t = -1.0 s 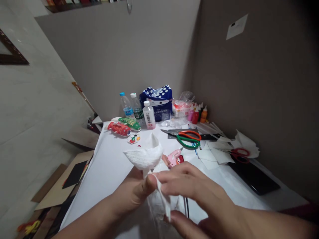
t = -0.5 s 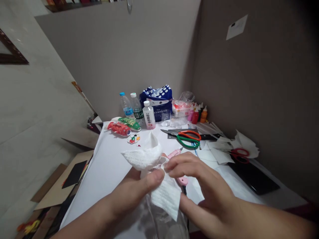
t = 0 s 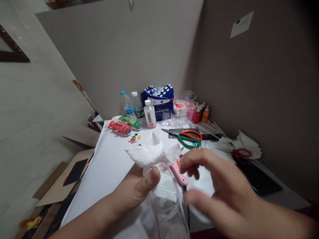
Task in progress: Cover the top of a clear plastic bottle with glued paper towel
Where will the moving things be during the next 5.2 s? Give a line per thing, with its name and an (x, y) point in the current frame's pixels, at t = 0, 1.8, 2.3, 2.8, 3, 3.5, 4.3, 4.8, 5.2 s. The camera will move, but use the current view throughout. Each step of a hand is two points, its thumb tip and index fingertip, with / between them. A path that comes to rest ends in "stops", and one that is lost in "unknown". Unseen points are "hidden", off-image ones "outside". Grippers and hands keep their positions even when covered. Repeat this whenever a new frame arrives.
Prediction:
clear plastic bottle: (168, 214) hidden hidden hidden (166, 215) (166, 210) (168, 206) (167, 205) (165, 207)
white paper towel: (151, 159) (149, 167) (151, 156) (150, 159) (152, 158) (153, 155) (156, 151) (154, 150) (149, 153)
right hand: (179, 185)/(183, 166) (176, 214)/(157, 216) (154, 194)/(147, 203) (174, 175)/(165, 182) (171, 168)/(167, 175) (166, 158)/(171, 157) (166, 153)/(173, 150) (165, 153)/(172, 152) (162, 155)/(166, 147)

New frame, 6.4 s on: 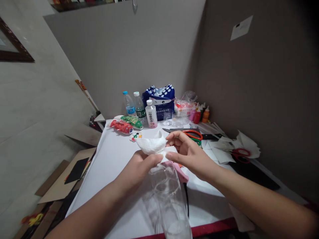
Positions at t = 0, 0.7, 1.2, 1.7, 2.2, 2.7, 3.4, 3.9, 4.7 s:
left hand: (163, 154)/(168, 147) (165, 157)/(172, 153) (165, 157)/(174, 156) (164, 158)/(170, 156) (169, 160)/(179, 166) (172, 158)/(180, 168) (174, 158)/(180, 168) (173, 158)/(178, 165) (168, 157)/(168, 153)
right hand: (167, 154)/(170, 140) (173, 147)/(173, 141) (171, 143)/(173, 144) (169, 151)/(161, 144) (161, 150)/(156, 149) (161, 154)/(156, 155) (163, 150)/(158, 153) (167, 151)/(159, 152) (168, 149)/(161, 149)

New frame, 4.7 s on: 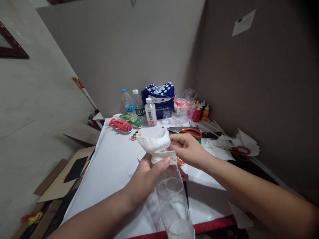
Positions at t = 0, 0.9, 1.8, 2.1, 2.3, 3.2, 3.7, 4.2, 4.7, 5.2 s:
clear plastic bottle: (171, 195) (171, 196) (173, 195) (173, 196) (173, 195) (173, 194) (157, 184) (144, 183) (140, 175) (132, 173)
white paper towel: (156, 145) (156, 145) (156, 145) (157, 145) (157, 144) (154, 145) (134, 128) (120, 122) (128, 119) (133, 126)
long translucent glue stick: hidden hidden hidden hidden hidden hidden hidden hidden (222, 127) (213, 104)
left hand: (168, 156)/(168, 151) (170, 156)/(172, 152) (170, 156)/(172, 159) (172, 156)/(174, 165) (167, 151)/(177, 160) (163, 151)/(175, 162) (137, 135)/(153, 142) (124, 130)/(139, 132) (129, 127)/(139, 131) (138, 131)/(140, 139)
right hand: (167, 148)/(160, 148) (166, 147)/(168, 154) (168, 157)/(175, 165) (172, 151)/(176, 159) (170, 148)/(176, 159) (172, 139)/(177, 141) (173, 173)/(178, 162) (182, 170)/(183, 168) (225, 129)/(222, 130) (215, 107)/(215, 107)

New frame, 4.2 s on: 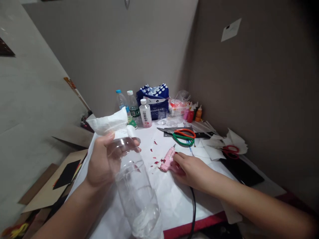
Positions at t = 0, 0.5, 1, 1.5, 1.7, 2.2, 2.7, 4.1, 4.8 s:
clear plastic bottle: (134, 186) (131, 178) (124, 176) (127, 180) (128, 182) (118, 194) stops
white paper towel: (111, 124) (120, 121) (126, 127) (142, 139) (144, 142) (142, 138) stops
pink hot glue gun: (168, 161) (168, 161) (168, 161) (168, 161) (171, 157) (165, 138) (144, 145) (146, 147) (146, 152)
long translucent glue stick: hidden (213, 127) (205, 106) (200, 175) (198, 175) (173, 150) (175, 152) (215, 152) (219, 155)
left hand: (116, 133)/(131, 134) (122, 129)/(132, 133) (132, 133)/(134, 141) (142, 141)/(137, 148) (141, 142)/(136, 149) (156, 151)/(158, 157) (156, 151)/(158, 153) (156, 156)/(158, 161) (164, 166)/(161, 166)
right hand: (176, 171)/(176, 168) (216, 130)/(213, 131) (207, 108)/(207, 108) (176, 179)/(175, 167) (181, 172)/(177, 165) (170, 158)/(176, 156) (174, 157)/(169, 160) (191, 152)/(182, 152) (189, 156)/(178, 154)

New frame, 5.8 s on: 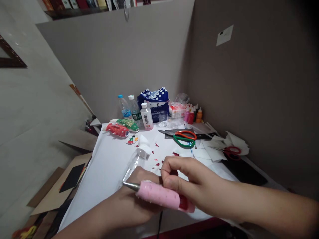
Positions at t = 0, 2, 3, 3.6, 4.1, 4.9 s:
clear plastic bottle: (132, 171) (132, 171) (132, 171) (120, 182) (109, 183) hidden
white paper towel: (144, 143) (144, 143) (144, 143) (138, 142) (134, 139) (144, 152)
pink hot glue gun: (162, 197) hidden (183, 165) (181, 178) stops
long translucent glue stick: hidden hidden (255, 161) (230, 162) stops
right hand: (162, 179)/(170, 183) (217, 229)/(181, 183) (187, 175)/(190, 180) (157, 154)/(159, 150) (145, 147)/(153, 151) (159, 148)/(164, 151)

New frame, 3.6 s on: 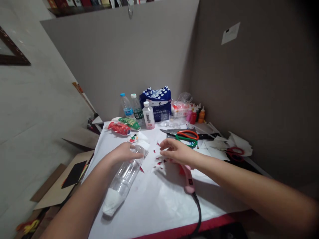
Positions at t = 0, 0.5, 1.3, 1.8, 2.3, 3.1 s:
clear plastic bottle: (124, 179) (119, 185) (166, 197) (165, 206) (156, 199) (156, 204)
white paper towel: (142, 140) (145, 138) (153, 145) (150, 151) (145, 146) (144, 150)
pink hot glue gun: (185, 171) (185, 171) (185, 171) (185, 171) (185, 171) (195, 156)
long translucent glue stick: (244, 166) (244, 166) (244, 166) (244, 166) (249, 171) (255, 177)
left hand: (144, 155)/(138, 151) (146, 159)/(145, 153) (164, 173)/(157, 166) (161, 162)/(165, 163) (154, 155)/(159, 154) (150, 163)/(157, 163)
right hand: (160, 153)/(162, 149) (148, 145)/(155, 150) (162, 147)/(167, 150) (161, 155)/(167, 159) (184, 164)/(192, 169) (195, 163)/(195, 165)

